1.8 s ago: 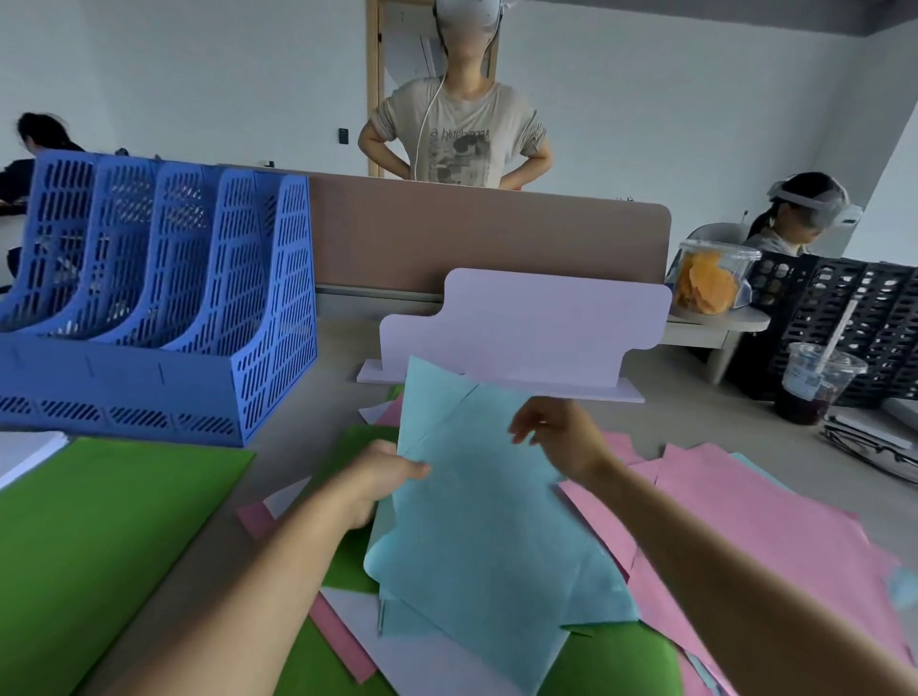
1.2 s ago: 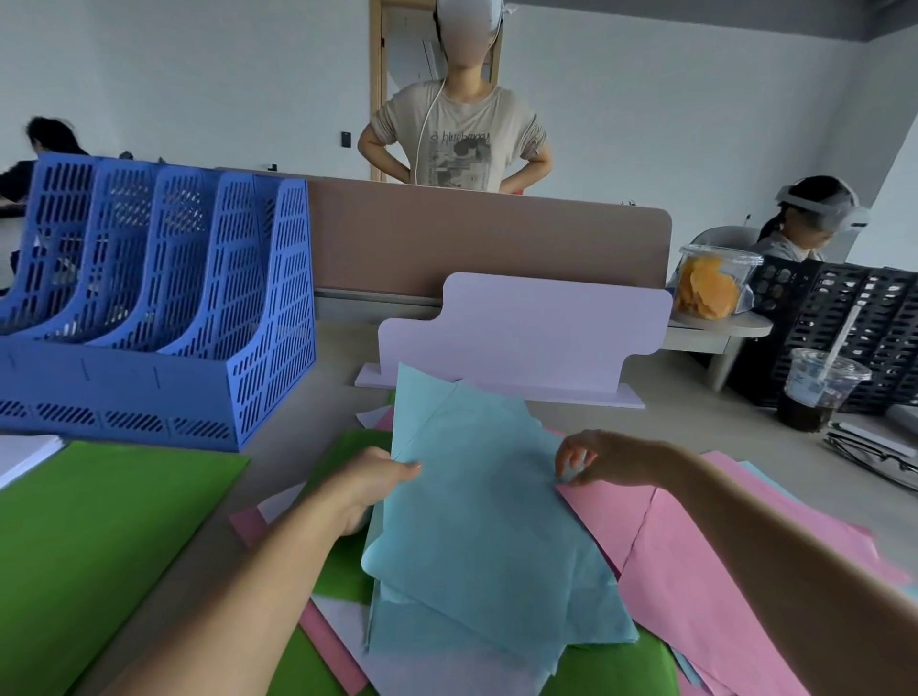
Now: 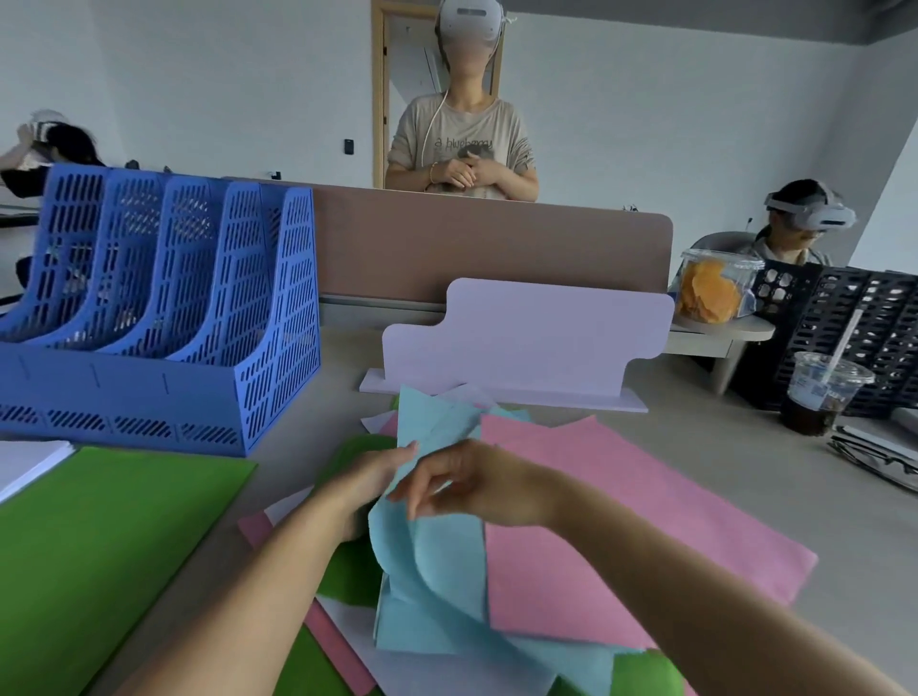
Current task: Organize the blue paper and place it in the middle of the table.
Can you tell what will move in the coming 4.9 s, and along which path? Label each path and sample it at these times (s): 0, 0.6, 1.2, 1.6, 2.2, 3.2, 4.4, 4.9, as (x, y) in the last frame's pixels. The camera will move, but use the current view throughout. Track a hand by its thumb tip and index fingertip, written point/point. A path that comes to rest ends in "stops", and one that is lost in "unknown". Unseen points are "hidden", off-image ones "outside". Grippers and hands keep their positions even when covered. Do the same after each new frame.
stack of blue paper: (452, 538) (461, 521) (442, 421) (441, 348) (453, 358) (460, 361) (219, 456) (208, 452)
stack of green paper: (349, 567) (349, 567) (349, 567) (349, 567) (349, 567) (349, 567) (349, 567) (479, 533)
green paper sheet: (308, 672) (308, 672) (308, 672) (308, 672) (308, 672) (308, 672) (308, 672) outside
large pink paper sheets: (631, 531) (695, 558) (711, 564) stops
left hand: (428, 442)/(424, 468) (433, 477)/(431, 474) (358, 376)/(358, 375) (380, 343)/(381, 320) (396, 291)/(386, 267) (413, 391)/(405, 372) (116, 547)/(121, 582) (118, 541)/(115, 578)
right hand: (426, 505)/(416, 505) (512, 478)/(517, 445) (535, 405)/(516, 404) (501, 331)/(503, 315) (519, 259)/(524, 244) (511, 340)/(508, 339) (220, 666)/(320, 540) (304, 601)/(350, 522)

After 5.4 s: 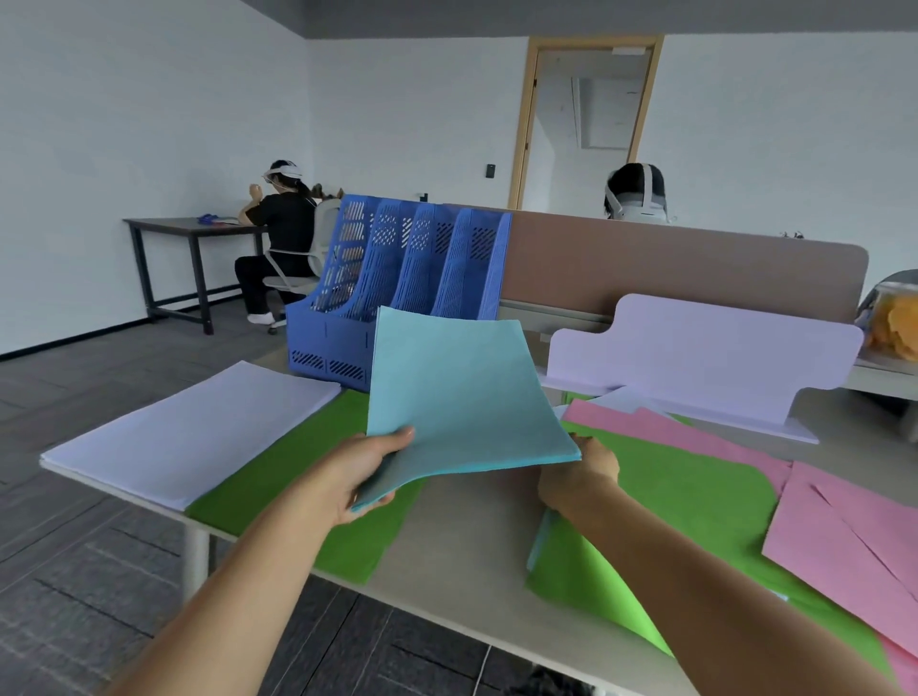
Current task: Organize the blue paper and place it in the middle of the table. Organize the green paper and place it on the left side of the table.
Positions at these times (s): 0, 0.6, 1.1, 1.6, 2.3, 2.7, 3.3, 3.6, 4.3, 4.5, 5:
stack of blue paper: (459, 399) (514, 499) (512, 530) (523, 529) (505, 535) stops
stack of green paper: (674, 495) (688, 515) (688, 522) (682, 521) (668, 502) (668, 502) (659, 496) (659, 489) (654, 442) (645, 450) (631, 471)
green paper sheet: (588, 581) (661, 577) stops
overlapping pink paper sheets: (674, 433) (671, 411) (656, 421) (632, 425) (689, 431) stops
left hand: (419, 433)/(419, 454) (452, 495)/(444, 506) (463, 523)/(434, 447) (501, 539)/(492, 477) (504, 507)/(494, 452) (597, 457)/(558, 430) (593, 457)/(560, 395) (587, 459)/(590, 423) (584, 431)/(592, 444) (546, 394)/(562, 434) (577, 437)/(574, 457)
right hand: (564, 475)/(556, 463) (680, 475)/(678, 476) (665, 481)/(667, 488) (656, 474)/(656, 483) (588, 462)/(597, 490) (647, 487)/(653, 467) (648, 508)/(646, 468) (665, 495)/(656, 464) (665, 498)/(637, 472) (682, 490)/(659, 462) (669, 502)/(653, 464)

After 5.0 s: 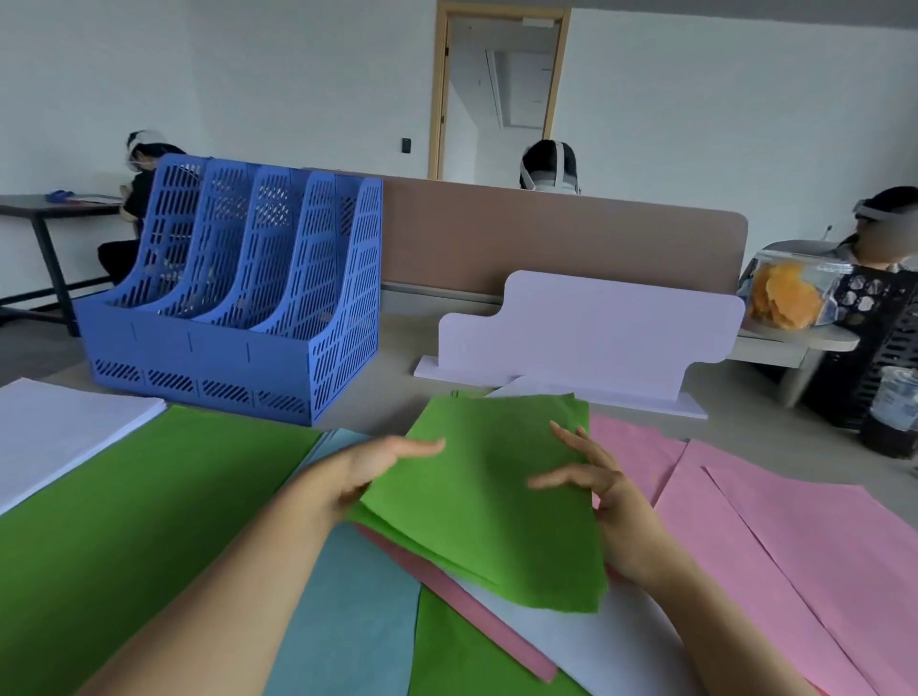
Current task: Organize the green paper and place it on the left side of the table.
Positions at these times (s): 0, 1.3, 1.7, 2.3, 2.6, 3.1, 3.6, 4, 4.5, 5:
stack of green paper: (495, 491) (441, 389) (447, 386) (440, 381) (446, 384) (455, 450) (458, 516) (446, 531) (454, 504) (444, 485)
few green paper sheets: hidden (481, 519) (471, 513) (484, 472) (552, 448) (623, 417) (517, 450) (481, 512) (464, 492) (450, 483)
overlapping pink paper sheets: (631, 452) (550, 450) (557, 450) (567, 447) (630, 537) (673, 545) (601, 438) (568, 455) (579, 455) (581, 456)
left hand: (444, 448)/(445, 470) (411, 424)/(433, 414) (412, 425)/(439, 414) (409, 422)/(435, 411) (409, 427)/(436, 417) (399, 439)/(401, 429) (419, 461)/(416, 447) (460, 435)/(417, 446) (429, 467)/(401, 450) (446, 450)/(415, 438)
right hand: (549, 514)/(529, 473) (498, 501)/(499, 488) (497, 528)/(471, 496) (509, 480)/(505, 483) (577, 452)/(591, 471) (687, 429)/(678, 437) (550, 462)/(546, 473) (521, 470)/(528, 496) (566, 501)/(538, 477) (529, 518)/(481, 429)

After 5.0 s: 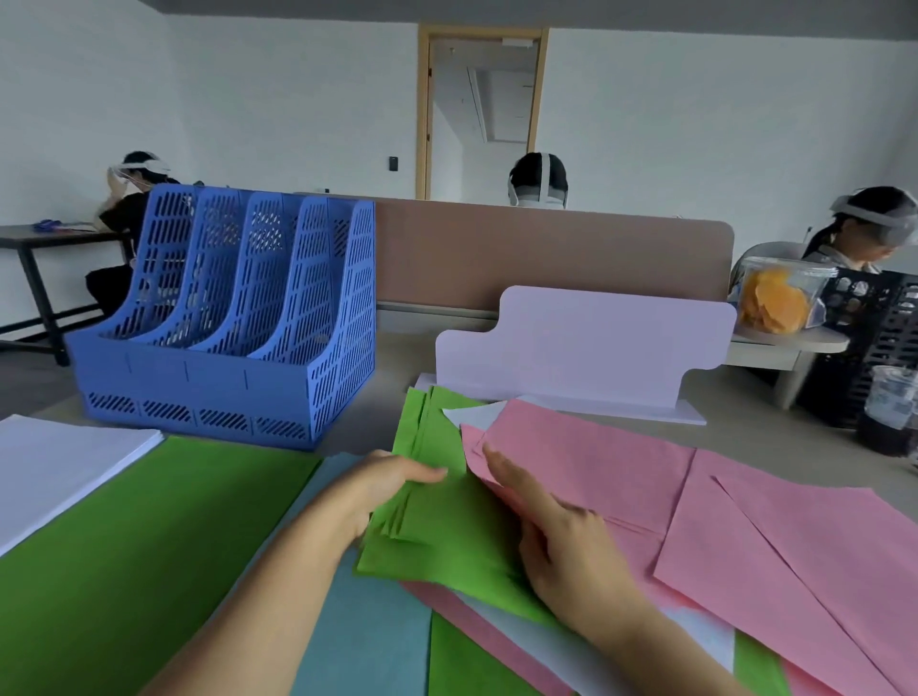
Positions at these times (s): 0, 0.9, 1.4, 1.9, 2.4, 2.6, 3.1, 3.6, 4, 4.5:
stack of green paper: (452, 509) (465, 467) (496, 522) (536, 383) (552, 392) (542, 392) (491, 466) (503, 482) (491, 444) (530, 605)
green paper sheet: (470, 664) (470, 664) (470, 664) (470, 664) (470, 664) (470, 664) (470, 664) outside (592, 561) (497, 448)
overlapping pink paper sheets: (588, 474) (686, 505) stops
left hand: (451, 471)/(418, 459) (418, 418)/(446, 421) (454, 489)/(449, 463) (498, 354)/(471, 331) (506, 347)/(493, 331) (497, 438)/(491, 433) (448, 502)/(446, 505) (459, 512)/(454, 496) (455, 510)/(456, 500) (456, 519)/(457, 514)
right hand: (538, 538)/(487, 449) (598, 427)/(517, 470) (556, 525)/(542, 490) (611, 344)/(614, 325) (626, 346)/(619, 335) (598, 426)/(589, 419) outside/(571, 668) outside (674, 542)/(668, 534) (624, 394)/(625, 394)

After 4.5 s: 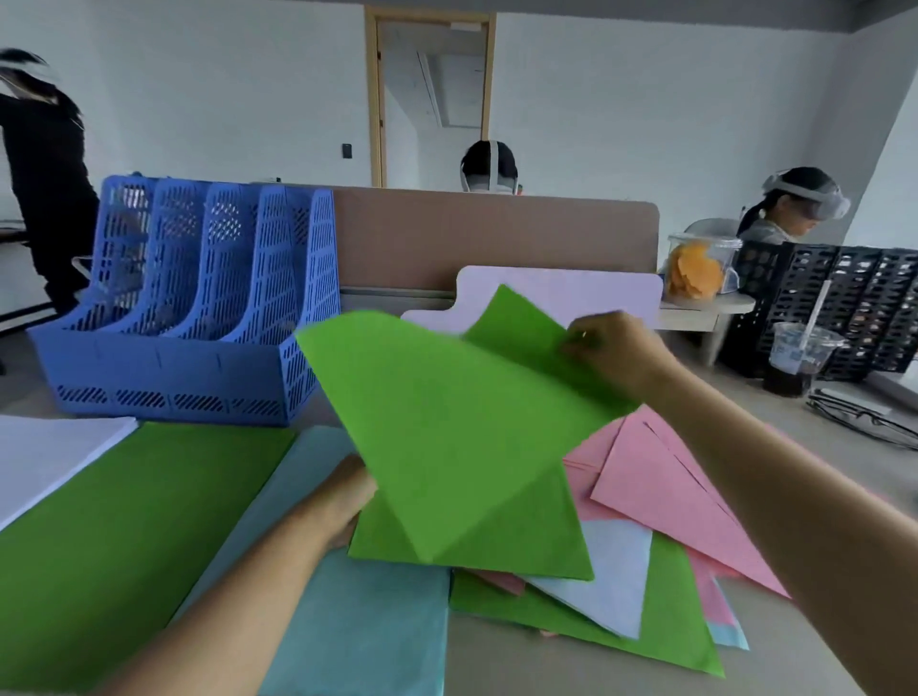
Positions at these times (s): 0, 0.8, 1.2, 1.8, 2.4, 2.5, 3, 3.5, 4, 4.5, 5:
stack of green paper: (488, 524) (485, 481) (474, 457) (464, 446) (423, 457) (420, 417) (482, 491) (502, 486) (540, 475) (523, 457) (514, 450)
green paper sheet: (459, 409) (493, 478) (481, 456) (469, 445) hidden hidden hidden hidden hidden hidden hidden
green paper sheet: (574, 620) (574, 620) (517, 617) (534, 524) (555, 455) (523, 470) (506, 496) (522, 500) (568, 487) (548, 462) (531, 450)
green paper sheet: hidden hidden hidden (676, 624) (676, 624) (676, 624) (676, 624) (676, 624) (695, 636) (631, 505) (607, 488)
left hand: (424, 462)/(424, 458) (432, 477)/(441, 462) (426, 470)/(434, 456) (426, 470)/(434, 453) (428, 467)/(438, 453) (424, 465)/(434, 474) (443, 486)/(442, 455) (433, 481)/(442, 456) (466, 477)/(484, 461) (476, 487)/(479, 451) (467, 479)/(476, 448)
right hand: (562, 352)/(564, 352) (510, 443)/(500, 415) (527, 662)/(489, 578) (558, 476)/(541, 484) (538, 272)/(529, 263) (509, 327)/(500, 321) (490, 375)/(485, 369) (669, 655)/(645, 585) (687, 671)/(681, 617) (672, 483)/(657, 489) (663, 430)/(643, 439)

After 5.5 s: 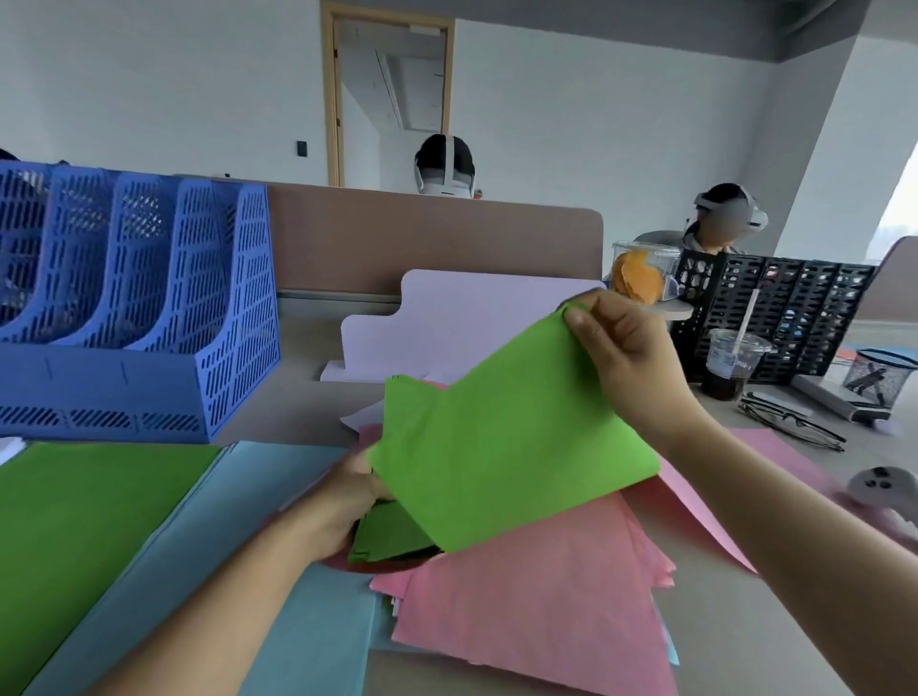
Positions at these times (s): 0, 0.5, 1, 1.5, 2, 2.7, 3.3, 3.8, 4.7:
stack of green paper: (402, 519) (431, 500) (469, 504) (432, 364) (412, 350) (311, 309) outside outside outside
green paper sheet: (516, 438) (529, 433) (474, 496) hidden hidden hidden hidden hidden hidden
overlapping pink paper sheets: (545, 423) (545, 423) (545, 423) (545, 423) (545, 423) (545, 423) (545, 423) (545, 423) (477, 465)
left hand: (419, 482)/(430, 465) (390, 504)/(416, 465) (415, 480)/(419, 468) (380, 369)/(370, 346) (372, 286)/(347, 287) (235, 323)/(226, 345) outside outside (379, 447)/(369, 427)
right hand: (567, 307)/(566, 333) (579, 312)/(575, 318) (530, 402)/(526, 403) (491, 328)/(492, 317) (473, 268)/(473, 258) (397, 291)/(375, 300) (104, 508)/(95, 519) (118, 527)/(108, 555) (457, 467)/(475, 412)

